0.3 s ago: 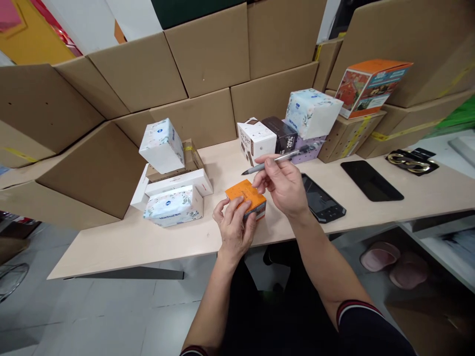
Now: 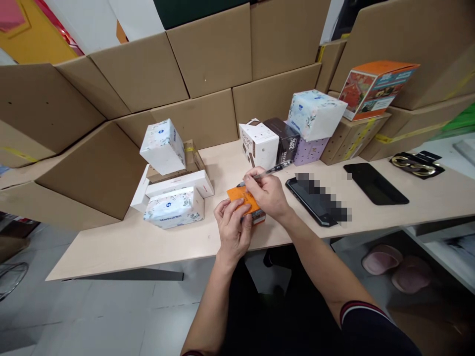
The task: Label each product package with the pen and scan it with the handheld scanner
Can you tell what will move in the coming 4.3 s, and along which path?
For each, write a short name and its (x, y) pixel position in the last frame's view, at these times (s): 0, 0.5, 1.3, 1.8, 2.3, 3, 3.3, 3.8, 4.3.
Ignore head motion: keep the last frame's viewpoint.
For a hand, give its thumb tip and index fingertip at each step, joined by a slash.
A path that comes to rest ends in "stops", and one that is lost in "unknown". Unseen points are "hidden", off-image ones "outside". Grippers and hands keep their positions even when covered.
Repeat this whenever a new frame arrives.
black and gray pen: (263, 174) (263, 174) (260, 176) (287, 186) (264, 203) stops
black handheld scanner: (317, 201) (317, 201) (317, 201) (317, 201) (317, 201) (309, 194) (306, 195) (290, 205) (271, 227)
left hand: (247, 215)/(250, 206) (248, 216)/(251, 206) (248, 215)/(251, 208) (247, 215)/(249, 206) (246, 215)/(249, 205) (243, 215)/(248, 205) (244, 216)/(248, 205) (245, 239)/(248, 227) (243, 213)/(261, 209)
right hand: (245, 174)/(246, 182) (246, 175)/(247, 185) (243, 180)/(244, 190) (276, 181)/(269, 173) (267, 200)/(255, 194) (304, 211)/(323, 189) (305, 208)/(322, 185) (284, 228)/(316, 191) (275, 242)/(299, 204)

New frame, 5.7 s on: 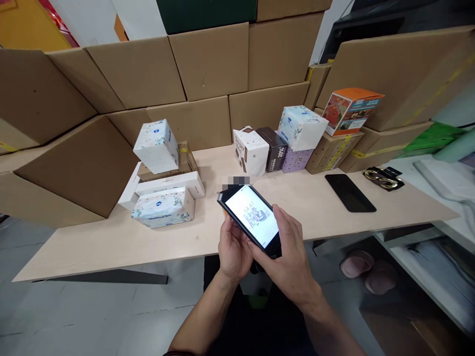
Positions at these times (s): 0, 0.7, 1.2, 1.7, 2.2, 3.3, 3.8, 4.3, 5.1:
small orange box: (235, 206) (235, 206) (237, 205) (236, 205) (237, 205) (234, 163) stops
black and gray pen: (254, 206) (254, 206) (254, 206) (254, 206) (254, 206) (254, 206) (250, 200) (278, 196) (268, 194)
black handheld scanner: (252, 218) (305, 202) (307, 203) (306, 203) (305, 204) (311, 206) stops
white and blue floral tissue pack: (157, 146) (157, 146) (157, 146) (157, 146) (157, 146) (157, 146) (162, 148) (244, 214) (241, 208)
left hand: (229, 212)/(243, 206) (245, 238)/(244, 226) (234, 220)/(216, 192) (235, 219)/(215, 189) (236, 218)/(218, 189) (188, 153)/(164, 132) (168, 155)/(144, 137) (230, 229)/(226, 206) (222, 220)/(215, 203)
right hand: (255, 238)/(276, 205) (298, 216)/(326, 194) (301, 214)/(324, 195) (300, 214)/(321, 196) (299, 213)/(319, 198) (271, 224)/(273, 211) (257, 217)/(252, 204) (288, 209)/(284, 199) (262, 207)/(263, 198)

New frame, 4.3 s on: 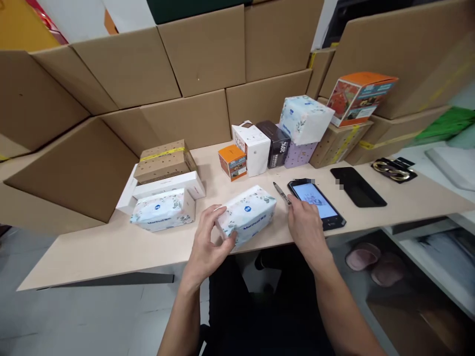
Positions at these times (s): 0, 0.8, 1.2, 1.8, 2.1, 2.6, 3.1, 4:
black and gray pen: (282, 194) (272, 193) stops
left hand: (232, 231)/(227, 208) (224, 222)/(216, 204) (220, 229)/(214, 209) (220, 220)/(224, 208) (221, 221)/(222, 207) (223, 224)/(208, 202) (228, 227)/(226, 207) (232, 226)/(229, 210)
right hand: (293, 207)/(288, 195) (265, 207)/(265, 197) (272, 216)/(268, 207) (265, 217)/(260, 201) (266, 217)/(262, 202) (270, 214)/(265, 203) (270, 214)/(275, 196) (281, 205)/(275, 189)

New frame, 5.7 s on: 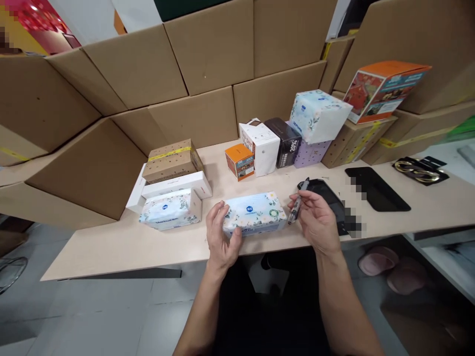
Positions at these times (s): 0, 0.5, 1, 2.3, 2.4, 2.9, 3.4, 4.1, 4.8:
black and gray pen: (298, 201) (337, 202) (278, 193) (274, 193) (276, 194) (284, 203) (283, 209) stops
black handheld scanner: (332, 205) (332, 205) (332, 205) (332, 205) (332, 205) (332, 205) (332, 205) (320, 203) (320, 207)
white and blue floral tissue pack: (253, 214) (255, 212) (249, 213) (249, 215) (250, 216) (250, 216) (251, 211) (248, 212) (230, 227)
left hand: (238, 228)/(228, 207) (243, 227)/(237, 209) (247, 229)/(242, 213) (245, 228)/(242, 214) (245, 228)/(242, 214) (247, 228)/(241, 214) (242, 222)/(235, 208) (239, 226)/(229, 212) (234, 234)/(229, 223)
right hand: (296, 206)/(299, 194) (335, 192)/(316, 189) (259, 195)/(259, 199) (258, 194)/(257, 202) (258, 194)/(257, 202) (262, 193)/(260, 197) (289, 205)/(276, 193) (306, 219)/(333, 198) (315, 219)/(340, 198)

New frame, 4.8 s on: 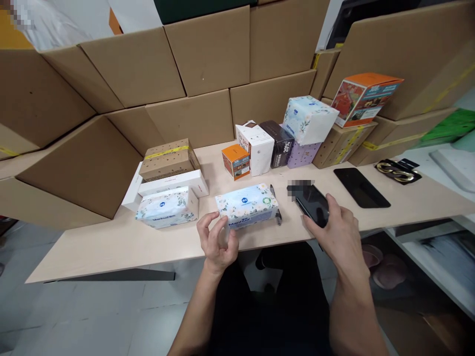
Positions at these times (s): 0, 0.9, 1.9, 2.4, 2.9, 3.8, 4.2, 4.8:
black handheld scanner: (310, 203) (275, 227) (268, 228) (264, 227) (262, 225) (317, 194) (314, 194) (318, 197)
left hand: (230, 229)/(226, 218) (246, 220)/(271, 216) (245, 217)/(279, 208) (242, 215)/(276, 205) (241, 214)/(269, 204) (214, 227)/(217, 220) (215, 216)/(213, 210) (213, 216)/(214, 210)

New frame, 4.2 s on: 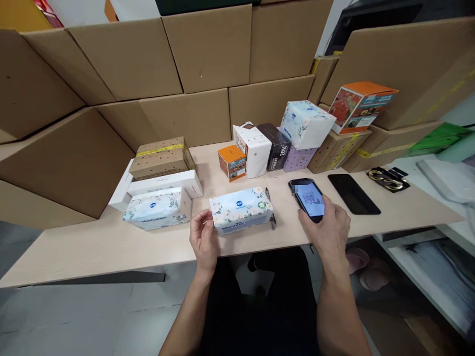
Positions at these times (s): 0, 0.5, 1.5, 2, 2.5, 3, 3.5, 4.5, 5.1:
white and blue floral tissue pack: (241, 210) (241, 210) (252, 148) (257, 120) stops
white and blue floral tissue pack: (158, 209) (158, 209) (158, 209) (158, 209) (174, 207) (231, 198) (236, 208) (231, 202) (230, 201)
left hand: (208, 220)/(207, 213) (206, 219)/(207, 212) (195, 225)/(204, 216) (136, 228)/(120, 226) (139, 217)/(149, 216) (214, 218)/(203, 204) (200, 214)/(204, 205) (202, 217)/(203, 208) (205, 216)/(203, 207)
right hand: (301, 210)/(323, 196) (262, 222)/(267, 183) unknown

